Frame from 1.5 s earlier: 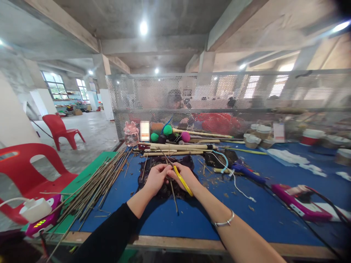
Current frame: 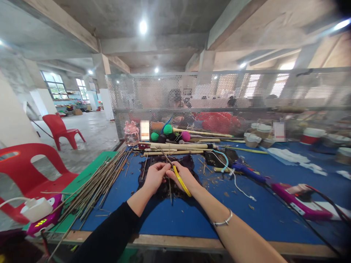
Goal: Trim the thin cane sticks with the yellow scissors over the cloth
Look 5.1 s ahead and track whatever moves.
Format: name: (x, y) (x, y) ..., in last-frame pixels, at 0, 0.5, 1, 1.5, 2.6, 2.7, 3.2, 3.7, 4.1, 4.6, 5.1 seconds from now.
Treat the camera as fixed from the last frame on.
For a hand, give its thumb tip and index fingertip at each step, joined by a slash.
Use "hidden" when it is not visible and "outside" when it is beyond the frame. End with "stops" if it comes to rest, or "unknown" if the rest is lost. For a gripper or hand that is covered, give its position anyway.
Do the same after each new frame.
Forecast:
left hand: (170, 165)/(170, 168) (169, 164)/(171, 166) (171, 166)/(171, 168) (174, 169)/(176, 173) (172, 167)/(172, 171) stops

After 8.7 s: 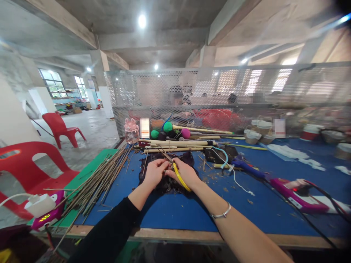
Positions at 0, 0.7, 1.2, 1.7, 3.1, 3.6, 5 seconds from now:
right hand: (168, 172)/(171, 163) (167, 171)/(171, 164) (168, 168)/(171, 163) (168, 170)/(171, 164) (166, 172)/(170, 166) (164, 174)/(168, 161) (166, 180)/(169, 163)

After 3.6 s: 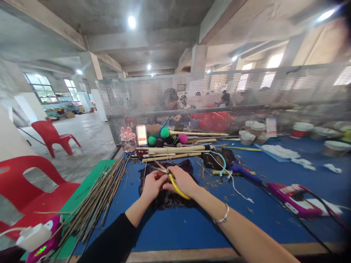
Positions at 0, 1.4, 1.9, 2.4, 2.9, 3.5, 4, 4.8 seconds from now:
right hand: (165, 188)/(167, 173) (167, 196)/(168, 175) (165, 195)/(168, 175) (166, 194)/(169, 179) (164, 197)/(167, 177) (166, 190)/(170, 180) (165, 194)/(167, 178) (166, 193)/(168, 178)

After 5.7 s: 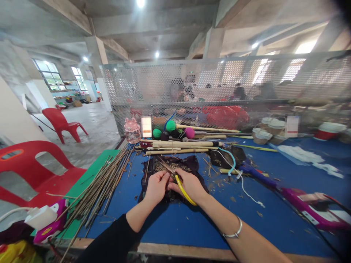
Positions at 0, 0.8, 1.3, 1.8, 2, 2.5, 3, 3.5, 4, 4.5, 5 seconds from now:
left hand: (170, 173)/(172, 178) (171, 173)/(172, 175) (171, 174)/(174, 173) (169, 172)/(172, 170) (170, 173)/(172, 172) stops

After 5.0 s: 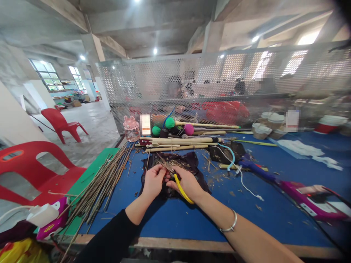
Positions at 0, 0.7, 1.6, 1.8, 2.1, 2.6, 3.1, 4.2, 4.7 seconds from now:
yellow and red scissors: (176, 177) (177, 175) (177, 175) (182, 171) (184, 169) (182, 169) (181, 170) (191, 168) (195, 166)
thin cane stick: hidden hidden hidden hidden hidden hidden hidden (163, 160) (177, 168)
left hand: (168, 167)/(169, 170) (165, 165)/(167, 169) (164, 165)/(164, 173) (162, 164)/(161, 168) (137, 163)/(137, 160) (122, 169)/(120, 170) (124, 164)/(123, 170) (162, 160)/(166, 155) (159, 156)/(155, 151)
right hand: (168, 184)/(169, 171) (169, 180)/(171, 172) (171, 179)/(173, 171) (175, 173)/(176, 166) (177, 169)/(179, 163) (176, 171)/(177, 164) (175, 172)/(176, 165) (186, 161)/(182, 161) (187, 161)/(185, 160)

